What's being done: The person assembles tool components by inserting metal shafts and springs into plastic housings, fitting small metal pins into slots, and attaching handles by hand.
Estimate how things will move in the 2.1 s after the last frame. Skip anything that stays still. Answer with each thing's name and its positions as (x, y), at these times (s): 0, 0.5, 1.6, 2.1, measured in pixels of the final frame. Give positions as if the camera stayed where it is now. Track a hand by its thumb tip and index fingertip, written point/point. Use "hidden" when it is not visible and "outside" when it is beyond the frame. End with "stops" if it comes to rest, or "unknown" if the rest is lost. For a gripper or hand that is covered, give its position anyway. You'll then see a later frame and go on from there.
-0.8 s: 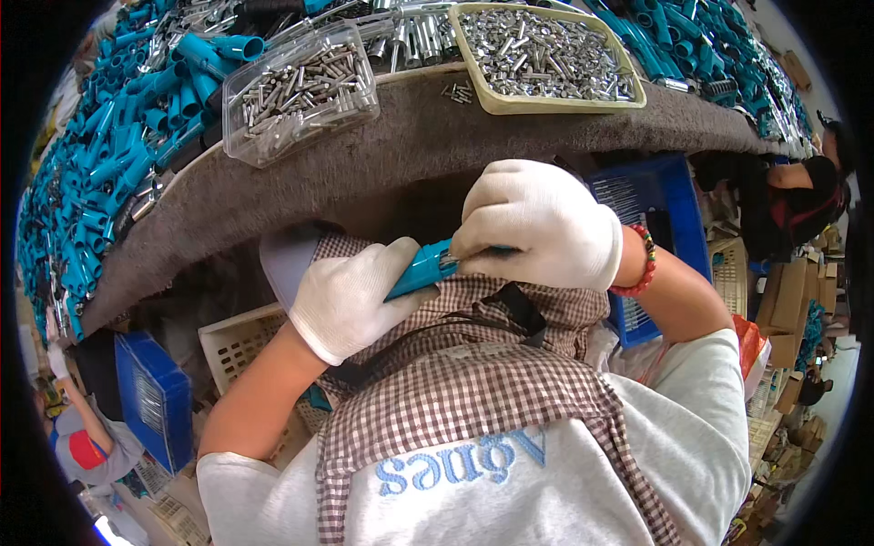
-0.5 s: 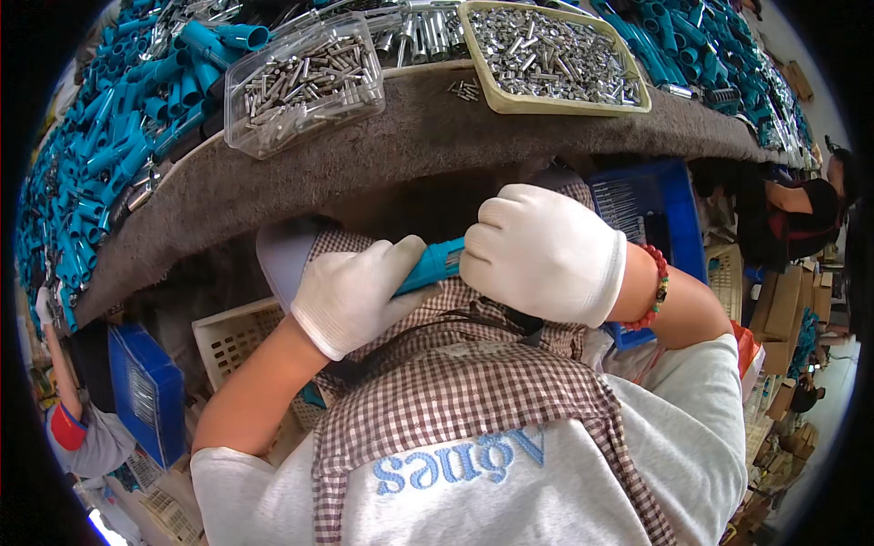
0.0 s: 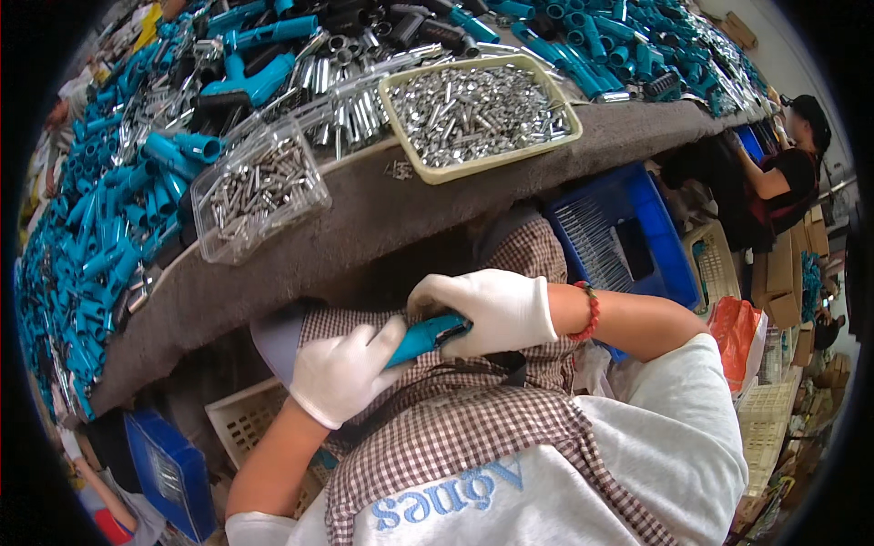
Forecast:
teal plastic housing with metal insert: (429, 336) (456, 306) (379, 248) (385, 264)
left hand: (398, 372)/(392, 324) (437, 352)/(418, 300) (359, 286)/(390, 283) (352, 293)/(408, 303)
right hand: (446, 352)/(422, 311) (585, 117)/(576, 92) (419, 189)/(411, 177) (415, 260)/(389, 245)

